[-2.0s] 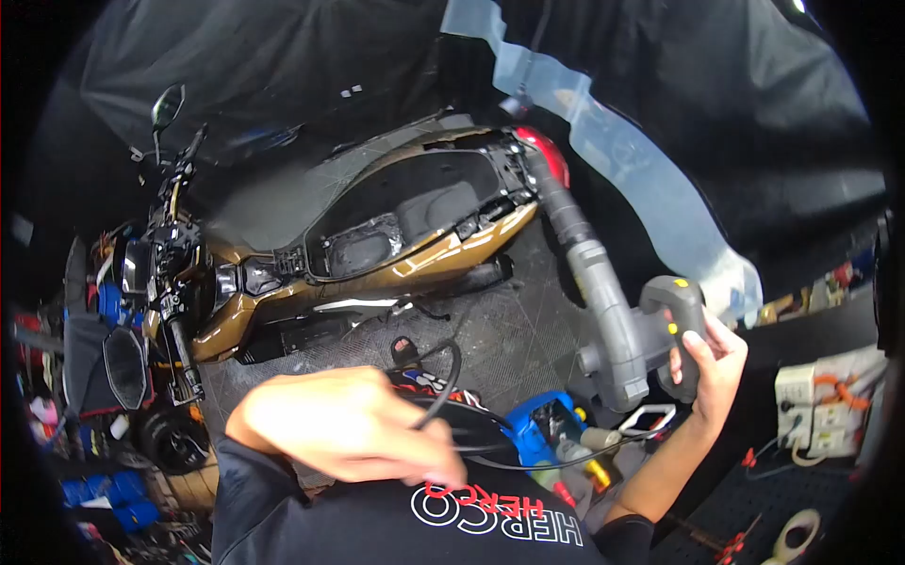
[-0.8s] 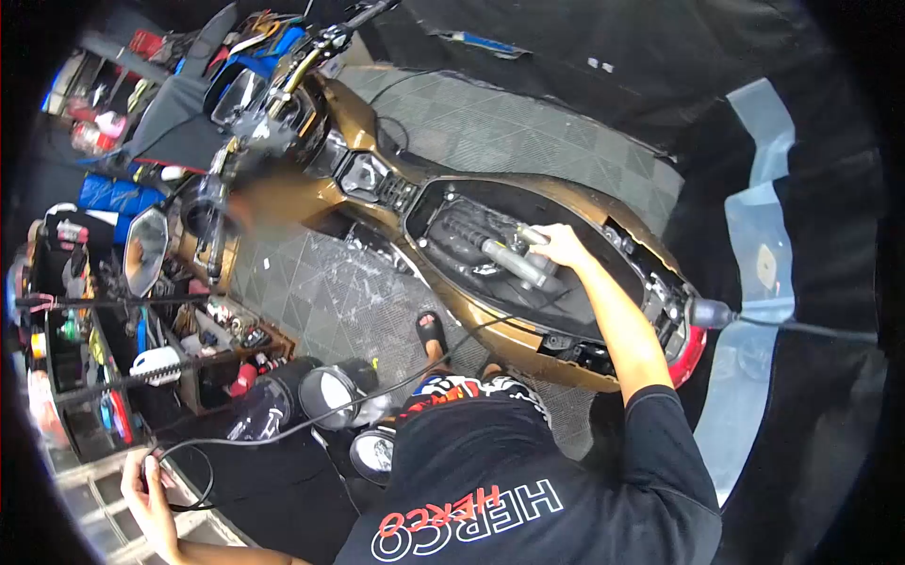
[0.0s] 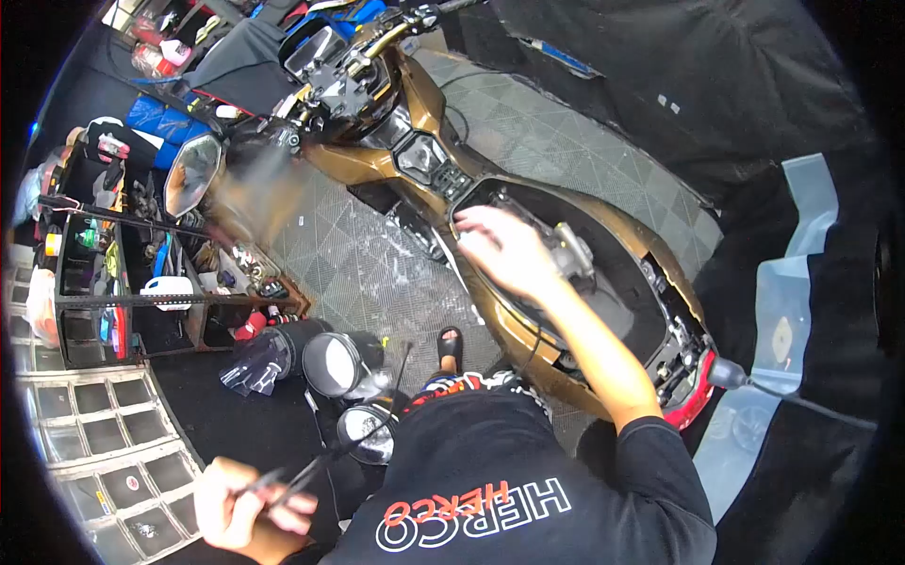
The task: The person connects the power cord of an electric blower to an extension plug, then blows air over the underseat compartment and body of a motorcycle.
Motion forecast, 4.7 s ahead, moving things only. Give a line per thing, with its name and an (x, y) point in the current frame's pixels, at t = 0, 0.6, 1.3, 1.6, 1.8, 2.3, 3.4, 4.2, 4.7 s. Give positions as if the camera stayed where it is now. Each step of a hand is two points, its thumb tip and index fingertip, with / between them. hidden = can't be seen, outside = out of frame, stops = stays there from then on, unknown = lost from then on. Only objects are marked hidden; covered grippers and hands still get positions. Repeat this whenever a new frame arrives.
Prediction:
black blower power cord: (325, 459) (299, 395) (295, 365) (380, 388) (384, 394) (432, 391) (627, 406) (630, 409) (520, 345)
dark extension socket on cable: (725, 373) (725, 373) (725, 373) (725, 373) (725, 373) (725, 373) (702, 409) (702, 434) (686, 407)
left hand: (243, 487)/(253, 490) (201, 417)/(198, 405) (226, 289)/(227, 296) (236, 265)/(237, 253) (218, 266)/(231, 265) (305, 312)/(307, 325) (669, 443)/(670, 431) (671, 448)/(673, 435) (642, 412)/(640, 402)
right hand: (468, 246)/(469, 221) (402, 390)/(385, 348) (285, 409)/(320, 417) (404, 427)/(420, 440) (441, 454)/(456, 471) (517, 434)/(528, 420) (721, 404)/(716, 390) (705, 426)/(716, 401) (671, 404)/(691, 393)

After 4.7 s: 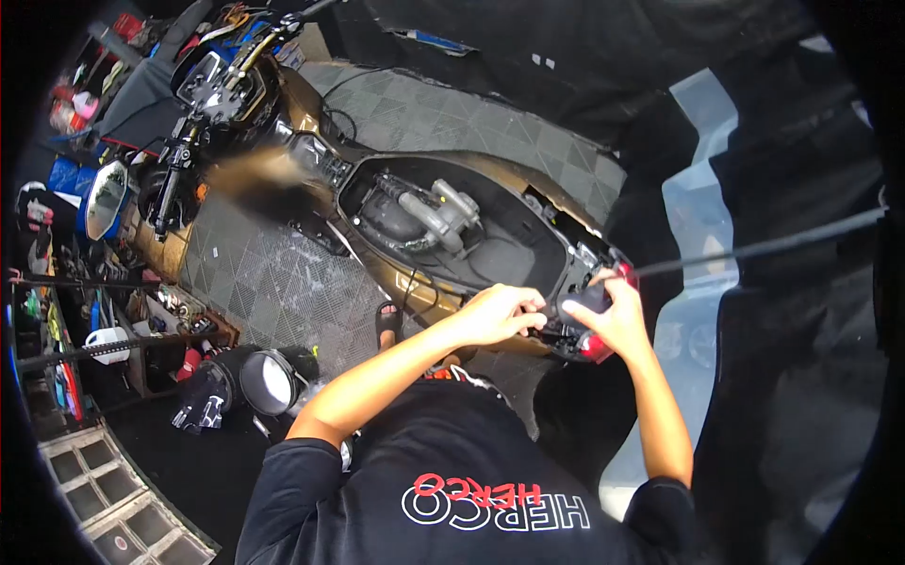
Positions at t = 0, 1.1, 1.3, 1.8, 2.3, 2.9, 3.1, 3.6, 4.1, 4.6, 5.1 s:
grey electric blower: (438, 218) (433, 217) (441, 221) (436, 219) (420, 210) (472, 290) (505, 358) (526, 499) (547, 521) (465, 492) (387, 462)
black blower power cord: (410, 294) (409, 327) stops
dark extension socket on cable: (590, 301) (559, 243) stops
left hand: (541, 318)/(539, 310) (276, 389)/(270, 391) (281, 369)/(273, 366) (268, 370)/(268, 370) (282, 367)/(286, 369) (303, 294)/(306, 296) (336, 283)/(340, 282) (499, 427)/(513, 431) (530, 488)/(534, 497) (454, 453)/(474, 473) (384, 414)/(404, 440)
right hand: (574, 304)/(594, 288) (431, 207)/(448, 201) (445, 211)/(459, 204) (437, 204)/(445, 193) (408, 185)/(426, 192) (469, 242)/(522, 226) (516, 319)/(575, 323) (559, 499)/(604, 495) (580, 522)/(600, 504) (482, 488)/(512, 472) (391, 444)/(423, 438)

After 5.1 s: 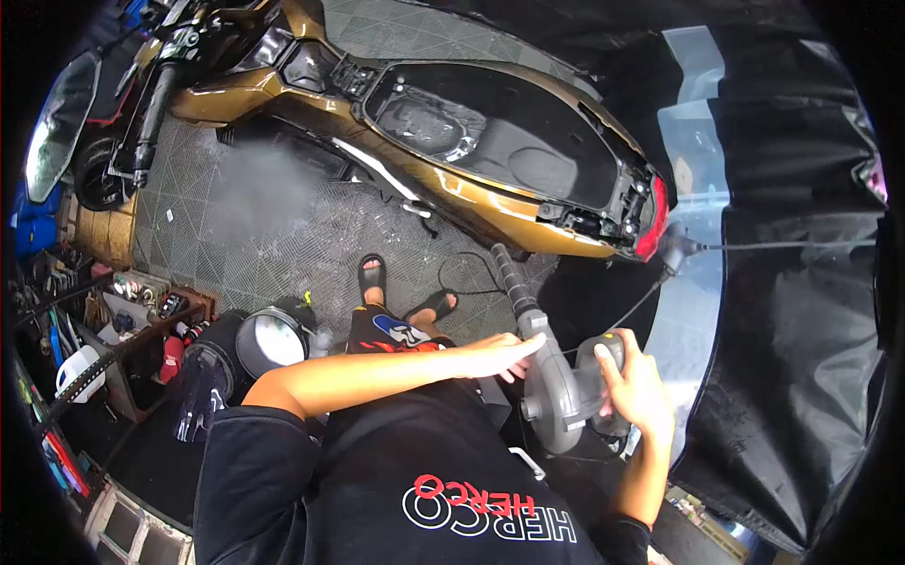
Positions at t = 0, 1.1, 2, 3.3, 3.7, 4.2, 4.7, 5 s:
grey electric blower: (560, 381) (422, 294) (344, 206) (358, 171) (370, 164) (380, 163) (387, 162) (387, 170)
left hand: (542, 332)/(539, 358) (384, 259)/(404, 280) (290, 345)/(296, 347) (282, 344)/(292, 348) (281, 340)/(290, 344) (287, 340)/(296, 343) (291, 350)/(300, 351) (295, 343)/(304, 345)
right hand: (600, 353)/(612, 339) (456, 260)/(485, 234) (352, 156)/(372, 149) (366, 117)/(400, 125) (379, 106)/(414, 128) (388, 98)/(421, 122) (399, 97)/(426, 121) (407, 98)/(426, 127)

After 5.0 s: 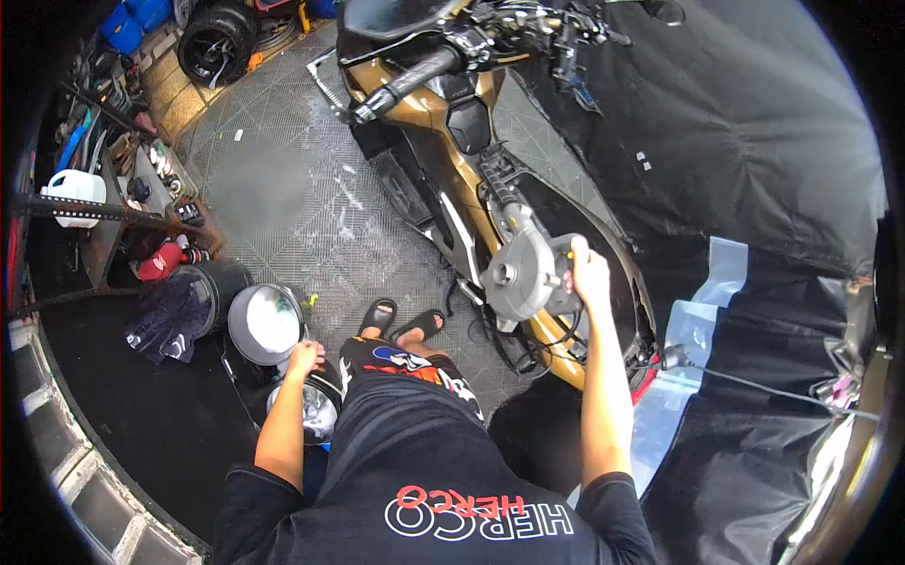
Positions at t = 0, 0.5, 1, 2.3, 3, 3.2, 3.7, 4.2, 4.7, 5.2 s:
grey electric blower: (527, 271) (551, 264) (535, 279) (477, 185) (479, 177) (492, 175) (500, 156) (491, 183) (483, 197) (481, 188)
left hand: (315, 341)/(321, 347) (355, 334)/(359, 339) (462, 267)/(464, 271) (450, 76)/(430, 58) stops
right hand: (576, 237)/(569, 260) (588, 248)/(581, 259) (558, 257)/(550, 267) (500, 195)/(501, 205) (500, 182)/(504, 191) (511, 174)/(513, 187) (520, 158)/(516, 172) (516, 178)/(513, 195) (506, 196)/(511, 212) (505, 188)/(504, 210)

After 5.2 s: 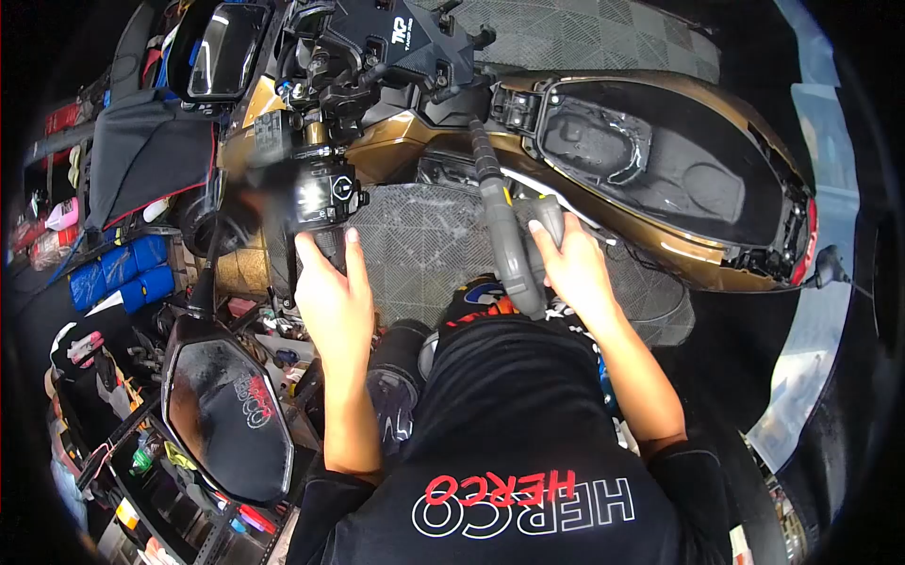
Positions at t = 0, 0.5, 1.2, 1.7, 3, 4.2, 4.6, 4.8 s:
grey electric blower: (515, 240) (503, 229) (551, 232) (586, 233) (619, 195) (751, 264) (717, 219) (715, 230)
left hand: (350, 234)/(320, 235) (349, 235)/(317, 233) (347, 233)/(318, 235) (345, 235)/(317, 235) (342, 238)/(317, 238) (360, 291)/(295, 263) (623, 218)/(617, 201) (697, 194)/(692, 190)
right hand: (538, 227)/(559, 229) (531, 213)/(554, 208) (586, 201)/(589, 218) (624, 187)/(622, 206) (659, 154)/(658, 176) (802, 256)/(784, 268) (772, 216)/(750, 220) (786, 231)/(759, 227)

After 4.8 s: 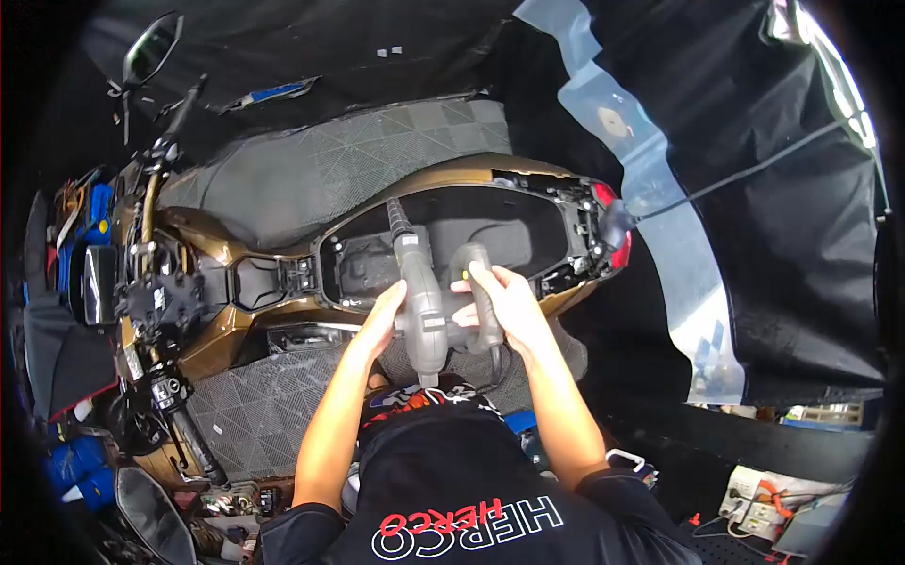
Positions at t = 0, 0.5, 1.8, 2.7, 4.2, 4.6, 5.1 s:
grey electric blower: (431, 304) (573, 274) (561, 191) (519, 189) (486, 193) (592, 243) (618, 272)
left hand: (409, 284)/(422, 277) (538, 247)/(554, 250) (487, 232)/(505, 253) (459, 210)/(479, 229) (422, 224)/(431, 239) (522, 248)/(532, 268) (553, 263)/(560, 286)
right hand: (474, 266)/(466, 275) (631, 258)/(610, 234) (606, 158)/(613, 147) (555, 149)/(564, 136) (527, 147)/(532, 130) (644, 210)/(654, 200) (673, 259)/(684, 252)

